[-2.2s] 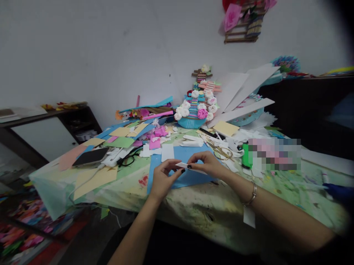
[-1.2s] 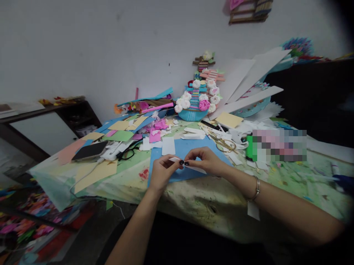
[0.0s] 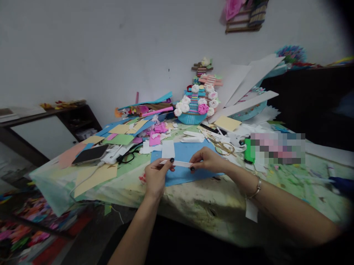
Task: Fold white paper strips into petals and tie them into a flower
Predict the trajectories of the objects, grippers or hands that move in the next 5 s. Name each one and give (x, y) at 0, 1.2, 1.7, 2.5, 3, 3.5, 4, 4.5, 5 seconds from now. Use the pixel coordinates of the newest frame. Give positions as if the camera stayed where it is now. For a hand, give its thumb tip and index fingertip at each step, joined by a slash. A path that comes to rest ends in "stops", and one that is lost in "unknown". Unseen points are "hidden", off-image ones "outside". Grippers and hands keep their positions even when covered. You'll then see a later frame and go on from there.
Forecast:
folded white paper petal: (179, 163) (183, 165) (198, 142) (202, 145) stops
white tissue paper strip: (168, 149) (168, 149) (168, 148) (180, 159) (178, 161) (179, 162) (180, 165) stops
left hand: (173, 159)/(172, 161) (179, 162)/(175, 167) (166, 156)/(170, 149) (181, 169)/(184, 170) (183, 177)/(184, 170) (180, 176)/(184, 178) (180, 179)/(188, 182) (181, 174)/(182, 172) (180, 175)/(182, 173)
right hand: (190, 169)/(189, 170) (189, 173)/(190, 176) (199, 147)/(196, 140) (190, 167)/(181, 165) (189, 164)/(184, 166) (191, 171)/(188, 173) (192, 174)/(189, 180) (190, 174)/(186, 174) (188, 174)/(188, 174)

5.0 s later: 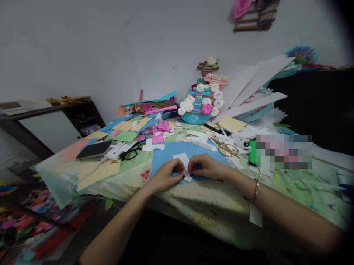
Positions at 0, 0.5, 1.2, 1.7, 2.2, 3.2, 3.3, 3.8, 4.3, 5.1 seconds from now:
left hand: (183, 175)/(185, 172) (182, 175)/(184, 173) (186, 187)/(191, 182) (197, 209)/(191, 180) (198, 211)/(193, 181) (197, 216)/(192, 182) (198, 217)/(192, 182) (197, 216)/(192, 181) (199, 217)/(191, 181) (202, 216)/(192, 181)
right hand: (191, 173)/(190, 174) (190, 174)/(187, 175) (191, 175)/(187, 177) (190, 174)/(186, 170) (191, 173)/(187, 169) (186, 178)/(188, 173) (186, 178)/(189, 174) (183, 179)/(188, 174) (179, 173)/(184, 170) (190, 169)/(199, 167)

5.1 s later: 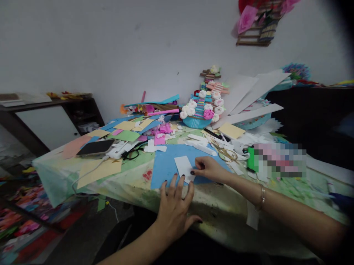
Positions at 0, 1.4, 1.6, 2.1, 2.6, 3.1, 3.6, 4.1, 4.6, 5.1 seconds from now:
left hand: (202, 218)/(193, 183) (174, 159)/(176, 155) (187, 186)/(190, 178) (186, 182)/(193, 179) (184, 182)/(189, 182) (185, 178)/(189, 184) (183, 179)/(185, 176) stops
right hand: (192, 172)/(201, 170) (201, 174)/(197, 172) (198, 175)/(196, 176) (197, 173)/(196, 173) (196, 178)/(192, 180) (195, 176)/(190, 185) (191, 179)/(187, 176) (190, 178)/(188, 173) stops

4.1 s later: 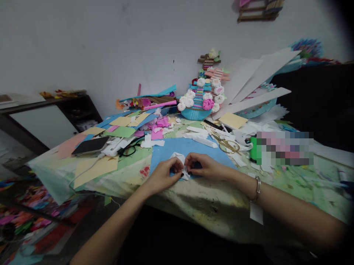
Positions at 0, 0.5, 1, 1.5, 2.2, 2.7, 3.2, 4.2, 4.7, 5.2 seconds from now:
left hand: (181, 173)/(184, 171) (181, 172)/(184, 171) (181, 173)/(183, 172) (182, 173)/(184, 172) (183, 179)/(187, 180) (189, 204)/(189, 179) (189, 204)/(189, 181) (187, 203)/(189, 180) (185, 203)/(188, 180) (184, 210)/(189, 183)

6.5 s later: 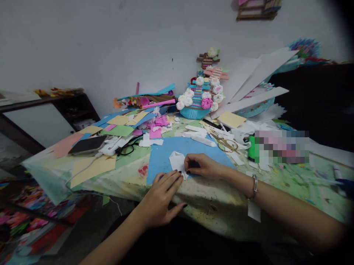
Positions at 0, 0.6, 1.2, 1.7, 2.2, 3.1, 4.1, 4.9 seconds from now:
white tissue paper strip: (178, 163) (178, 163) (179, 164) (179, 165) (175, 162) (183, 165) (179, 160) (184, 144)
left hand: (182, 202)/(186, 178) (188, 204)/(189, 177) (189, 206)/(190, 178) (189, 213)/(189, 178) (187, 217)/(188, 179) (179, 209)/(185, 179) (184, 175)/(180, 158) (175, 146)/(178, 146)
right hand: (189, 172)/(188, 170) (188, 171)/(188, 170) (190, 165)/(190, 164) (188, 171)/(191, 167) (178, 173)/(183, 169) (197, 156)/(190, 153) (189, 153)/(187, 154) (195, 148)/(193, 147)

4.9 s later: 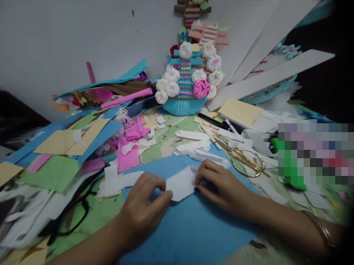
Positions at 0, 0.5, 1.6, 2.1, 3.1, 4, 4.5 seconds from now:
left hand: (166, 194)/(171, 197) (168, 186)/(171, 190) (168, 189)/(171, 190) (169, 194)/(170, 191) (167, 189)/(174, 190) (170, 188)/(171, 188) (166, 186)/(168, 190)
right hand: (201, 187)/(198, 186) (208, 178)/(203, 181) (209, 182)/(205, 184) (216, 177)/(207, 180) (211, 186)/(199, 186) (210, 181)/(201, 182) (208, 180)/(203, 182)

